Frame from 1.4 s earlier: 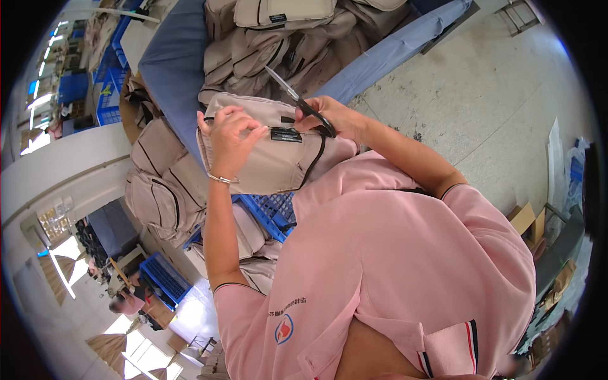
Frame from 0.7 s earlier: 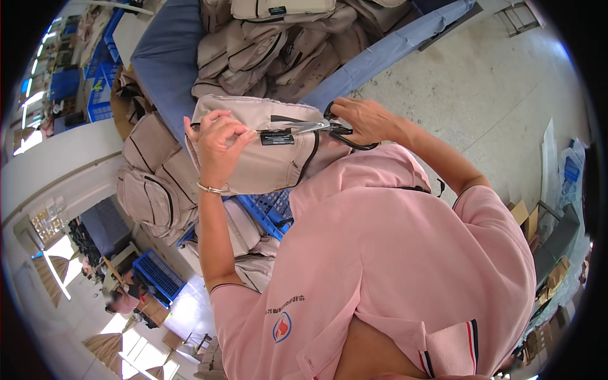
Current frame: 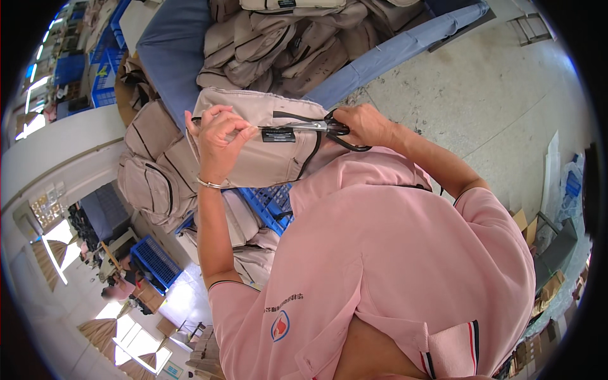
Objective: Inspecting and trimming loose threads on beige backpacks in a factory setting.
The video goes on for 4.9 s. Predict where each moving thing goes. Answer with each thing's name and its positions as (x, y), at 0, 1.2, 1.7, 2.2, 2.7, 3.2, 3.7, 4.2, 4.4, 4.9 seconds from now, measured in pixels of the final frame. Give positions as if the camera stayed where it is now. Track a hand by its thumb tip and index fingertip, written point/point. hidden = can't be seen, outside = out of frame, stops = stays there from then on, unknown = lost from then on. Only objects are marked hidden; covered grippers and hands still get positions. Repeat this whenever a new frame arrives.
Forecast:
black-handled scissors: (325, 125) (322, 133) (321, 143) (361, 113) (381, 105) (344, 55) (379, 80) (372, 96) (372, 97) (368, 83)
pinkish-beige backpack: (261, 141) (259, 140) (258, 144) (212, 184) (300, 122) (312, 113) stops
right hand: (332, 141)/(346, 124) (326, 153)/(341, 132) (331, 152)/(331, 136) (345, 126)/(354, 113) (369, 117)/(379, 118) (343, 74)/(354, 67) (370, 94)/(383, 93) (365, 112)/(392, 104) (363, 113)/(389, 109) (366, 104)/(382, 100)

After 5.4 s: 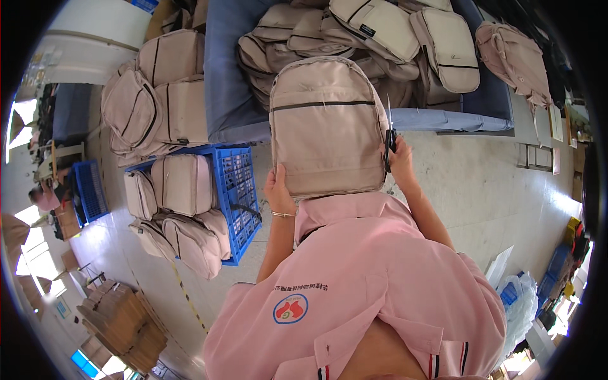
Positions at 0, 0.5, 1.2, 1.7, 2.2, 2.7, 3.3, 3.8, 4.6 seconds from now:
black-handled scissors: (390, 131) (429, 127) (330, 129) (355, 92) (370, 85) (366, 86) (339, 126) (377, 105) (376, 142)
pinkish-beige backpack: (327, 128) (302, 120) (284, 147) (284, 147) (284, 156) (284, 163) (256, 119) (301, 108) (308, 109)
left hand: (280, 165)/(283, 162) (244, 154)/(245, 143) (262, 103)/(263, 104) (262, 180)/(262, 181) (294, 162)/(295, 164) (281, 174)/(284, 176) (291, 97)/(296, 114) (312, 52)/(313, 40) (348, 75)/(338, 74)
right hand: (383, 147)/(389, 149) (413, 127)/(417, 125) (326, 142)/(331, 138) (355, 104)/(359, 98) (358, 92)/(365, 91) (356, 96)/(362, 92) (338, 140)/(351, 131) (360, 113)/(366, 114) (362, 150)/(375, 155)

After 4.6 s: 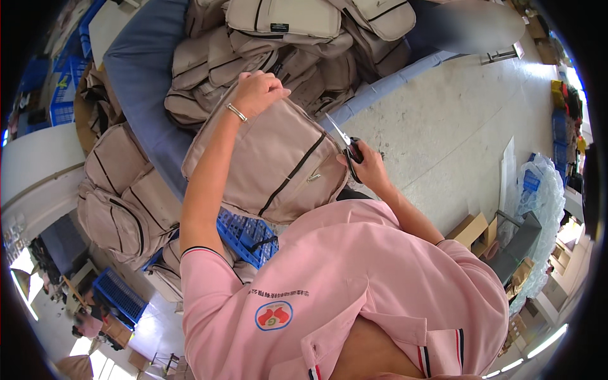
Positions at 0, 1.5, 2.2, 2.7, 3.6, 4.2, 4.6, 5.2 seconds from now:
black-handled scissors: (349, 143) (327, 136) (337, 129) (338, 134) (329, 132) (324, 126) (350, 121) (289, 149)
pinkish-beige backpack: (269, 157) (270, 161) (272, 159) (266, 159) (262, 156) (263, 160) (259, 178) (189, 293)
left hand: (288, 94)/(276, 97) (285, 96)/(274, 97) (268, 98)/(256, 86) (259, 197)/(246, 203) (256, 193)/(242, 199) (260, 192)/(248, 195) (245, 209)/(235, 201) (205, 303)/(202, 304)
right hand: (340, 159)/(354, 155) (321, 150)/(343, 138) (329, 144)/(346, 143) (330, 147)/(343, 146) (327, 149)/(346, 130) (326, 141)/(341, 134) (347, 118)/(342, 120) (302, 150)/(301, 154)

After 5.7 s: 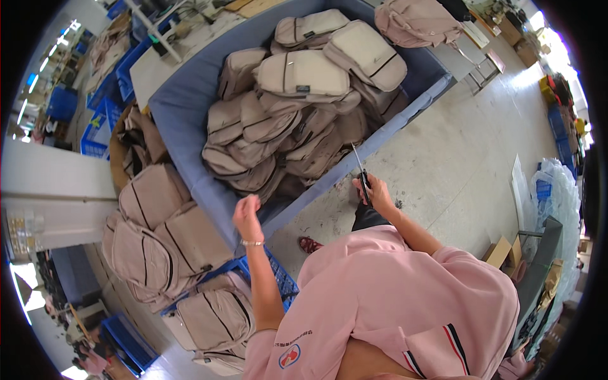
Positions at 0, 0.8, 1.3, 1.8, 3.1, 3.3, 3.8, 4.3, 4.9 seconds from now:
black-handled scissors: (363, 175) (431, 141) (405, 140) (372, 162) (387, 180) (390, 198) (375, 186) (376, 187) (377, 176)
light beige backpack: (302, 76) (298, 81) (321, 118) (318, 190) (327, 200) stops
left hand: (249, 199)/(254, 200) (313, 94)/(308, 103) (288, 139)/(287, 133) (307, 234)/(293, 227) (320, 240)/(308, 235) (320, 242)/(308, 237) (321, 242)/(309, 236) (321, 242)/(309, 236) (316, 243)/(303, 237)
right hand: (356, 182)/(363, 186) (424, 143)/(426, 151) (397, 142)/(397, 150) (366, 171)/(372, 177) (381, 191)/(390, 193) (387, 208)/(397, 202) (372, 199)/(387, 193) (372, 197)/(386, 194) (372, 187)/(383, 188)

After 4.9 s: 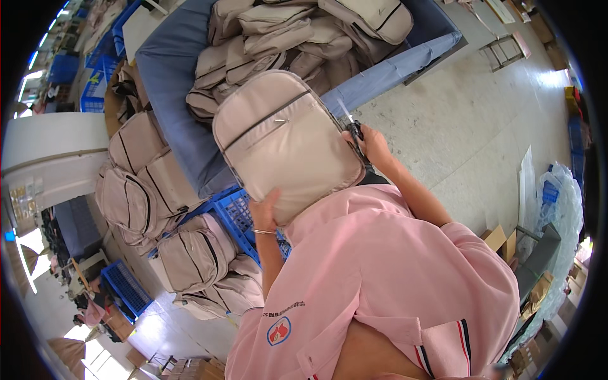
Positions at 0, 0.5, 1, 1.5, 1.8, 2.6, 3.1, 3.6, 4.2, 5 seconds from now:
black-handled scissors: (351, 123) (362, 95) (345, 119) (335, 116) (320, 113) (301, 106) (295, 110) (290, 114) (280, 109) (279, 102)
light beige backpack: (286, 144) (262, 163) (283, 146) (282, 145) (282, 146) (282, 147) (281, 142) (281, 142) (281, 141) (278, 145)
left hand: (276, 190)/(267, 182) (224, 165)/(218, 141) (258, 107)/(248, 92) (242, 101)/(232, 103) (241, 102)/(232, 105) (231, 105)/(232, 104) (228, 114)/(229, 111) (228, 118)/(230, 114) (231, 117)/(232, 114) (244, 106)/(242, 103)
right hand: (344, 135)/(359, 138) (348, 110)/(350, 101) (340, 136)/(353, 132) (330, 125)/(348, 120) (323, 124)/(341, 119) (305, 119)/(322, 109) (301, 125)/(315, 112) (296, 128)/(308, 115) (285, 126)/(299, 109) (280, 116)/(295, 105)

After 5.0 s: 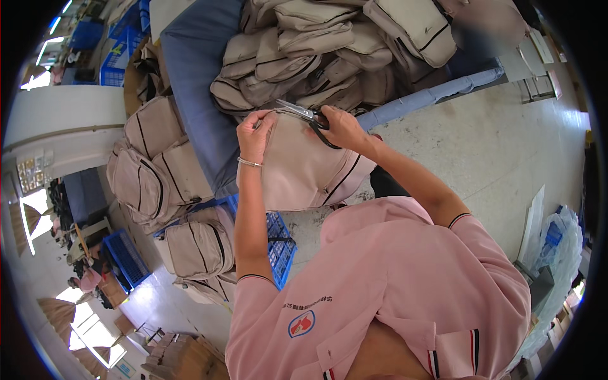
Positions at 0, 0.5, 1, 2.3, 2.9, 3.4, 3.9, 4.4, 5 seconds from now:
black-handled scissors: (312, 116) (311, 107) (307, 104) (349, 109) (345, 114) (347, 110) (343, 100) (344, 97) (339, 102)
light beige backpack: (304, 161) (306, 160) (304, 161) (304, 164) (303, 165) (302, 166) (301, 167) (298, 167) (289, 170)
left hand: (274, 115)/(273, 111) (282, 113)/(273, 111) (280, 112)/(274, 110) (315, 103)/(314, 104) (318, 110)/(318, 105) (319, 110)/(318, 105) (321, 112)/(319, 107) (322, 113)/(318, 107) (302, 110)/(291, 100)
right hand: (310, 131)/(327, 121) (312, 126)/(330, 106) (308, 120)/(328, 105) (343, 126)/(359, 125) (342, 131)/(363, 118) (351, 126)/(367, 111) (353, 117)/(363, 93) (356, 114)/(365, 90) (336, 120)/(347, 117)

